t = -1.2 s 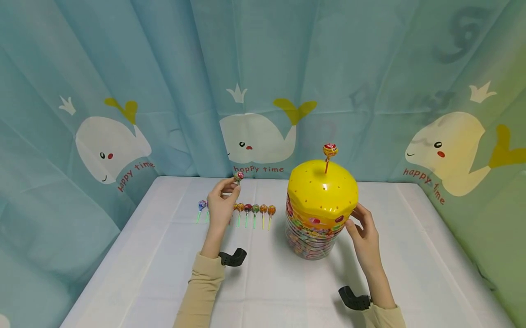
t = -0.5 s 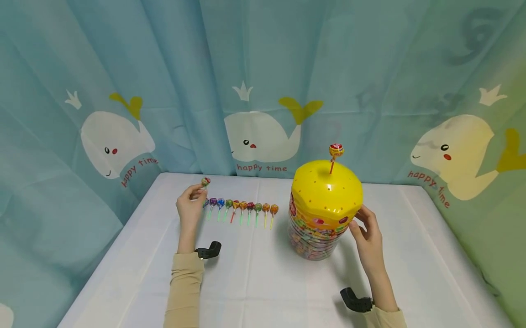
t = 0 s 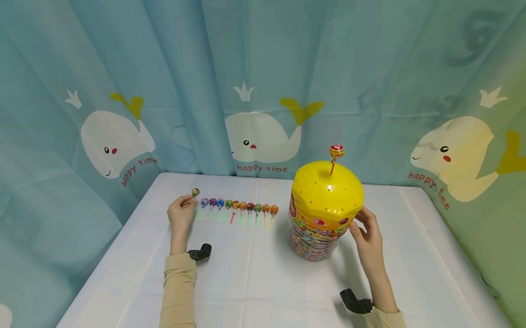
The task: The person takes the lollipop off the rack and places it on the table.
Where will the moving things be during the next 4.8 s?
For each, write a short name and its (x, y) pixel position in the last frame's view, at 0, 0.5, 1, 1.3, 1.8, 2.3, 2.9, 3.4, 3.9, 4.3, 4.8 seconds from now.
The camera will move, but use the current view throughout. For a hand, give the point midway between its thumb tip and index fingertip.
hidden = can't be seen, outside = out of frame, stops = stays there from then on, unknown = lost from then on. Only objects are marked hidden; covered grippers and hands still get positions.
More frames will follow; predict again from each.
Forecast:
green lollipop: (195, 193) (194, 197) (197, 200) stops
left hand: (193, 199) (191, 203) (192, 206) (192, 207) (189, 205) (199, 193) (235, 187) (265, 184) (293, 172) (317, 165) (332, 163)

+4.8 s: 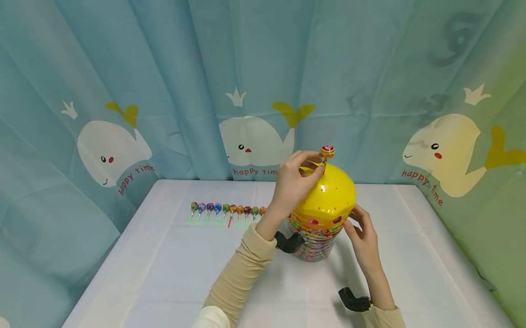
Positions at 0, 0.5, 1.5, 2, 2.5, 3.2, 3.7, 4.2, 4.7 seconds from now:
orange lollipop with red stick: (327, 154) (328, 154) (322, 149) (291, 158) (259, 171) (210, 177) (190, 188) (184, 198) (188, 206)
left hand: (324, 163) (327, 163) (321, 161) (290, 168) (258, 179) (207, 184) (185, 194) (179, 205) (179, 211)

